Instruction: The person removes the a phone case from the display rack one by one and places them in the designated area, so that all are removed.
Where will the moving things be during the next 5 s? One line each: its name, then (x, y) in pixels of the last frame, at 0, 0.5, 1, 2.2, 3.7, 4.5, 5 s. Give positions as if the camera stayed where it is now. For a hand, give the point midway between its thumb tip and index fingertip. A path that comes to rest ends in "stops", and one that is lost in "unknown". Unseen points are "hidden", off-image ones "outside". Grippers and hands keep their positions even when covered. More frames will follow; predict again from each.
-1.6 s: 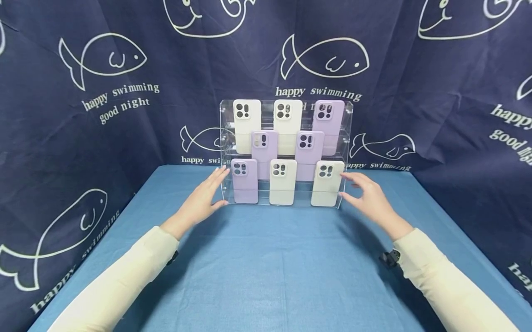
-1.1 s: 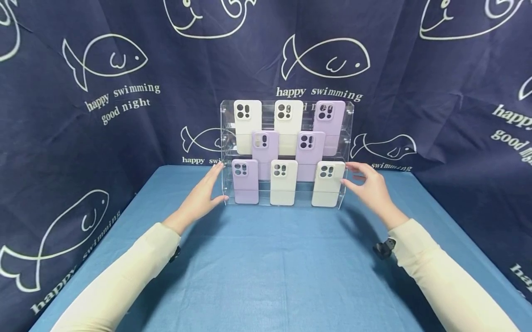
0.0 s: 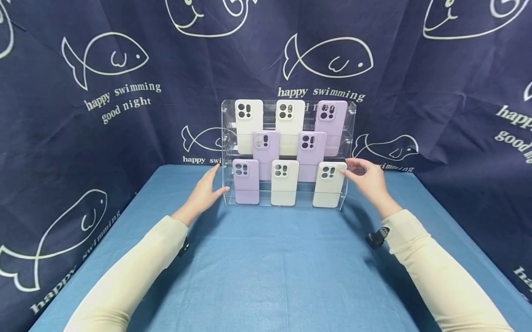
white phone case: (330, 184) (329, 184) (329, 184) (331, 183) (333, 167) (316, 178) (303, 181)
right hand: (350, 165) (350, 164) (350, 164) (353, 169) (361, 152) (343, 160) (329, 164)

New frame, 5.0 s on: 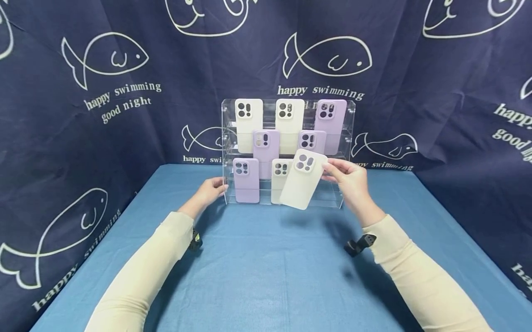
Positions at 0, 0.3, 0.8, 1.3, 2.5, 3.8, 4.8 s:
white phone case: (303, 180) (295, 183) (282, 192) (269, 200) (237, 221) (221, 226) (216, 227)
right hand: (329, 163) (322, 166) (309, 173) (296, 181) (259, 201) (242, 206) (237, 209)

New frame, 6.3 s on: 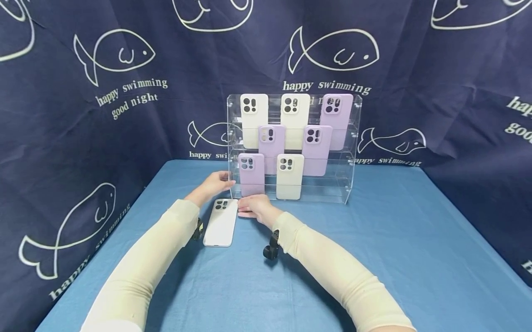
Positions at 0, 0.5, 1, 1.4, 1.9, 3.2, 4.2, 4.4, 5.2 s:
right hand: (242, 204) (245, 201) (258, 193) (268, 184) (280, 165) (316, 157) (306, 174) (305, 174) (308, 166)

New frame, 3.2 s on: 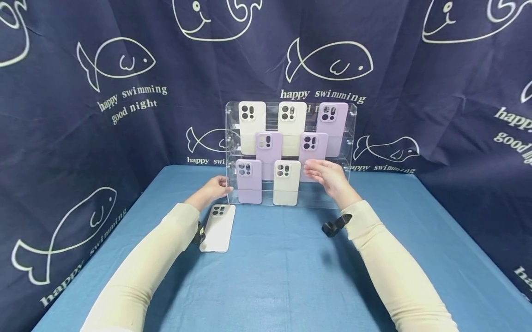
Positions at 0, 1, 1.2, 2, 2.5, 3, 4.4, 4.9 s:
white phone case: (287, 183) (286, 184) (286, 183) (287, 175) (289, 165) (286, 167) (278, 187) (275, 196)
right hand: (313, 163) (302, 180) (302, 179) (304, 172) (306, 163) (305, 165) (298, 184) (294, 192)

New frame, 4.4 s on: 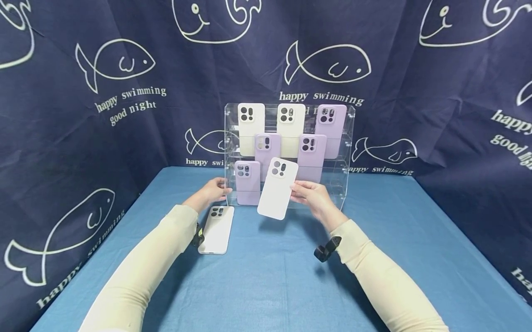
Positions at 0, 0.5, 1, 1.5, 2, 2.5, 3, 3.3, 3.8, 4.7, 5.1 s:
white phone case: (277, 188) (274, 197) (265, 208) (259, 216) (253, 223) (250, 228) (246, 229) (244, 230) (242, 230) stops
right hand: (297, 185) (293, 194) (284, 203) (277, 209) (270, 216) (266, 220) (262, 222) stops

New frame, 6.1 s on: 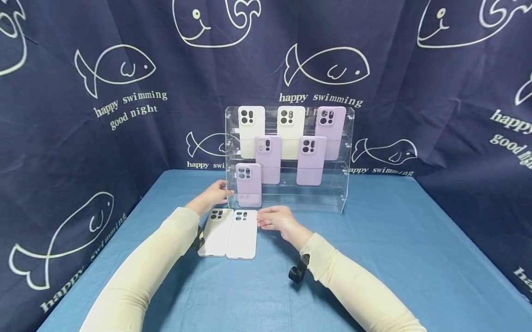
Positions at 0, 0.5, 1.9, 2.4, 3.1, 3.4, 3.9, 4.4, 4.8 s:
purple phone case: (249, 185) (249, 185) (249, 185) (248, 185) (248, 185) (248, 184) (249, 178) (255, 169) (255, 169)
right hand: (262, 216) (263, 207) (271, 175) (265, 178) (265, 181) (264, 181) (265, 174) (270, 165) (273, 163)

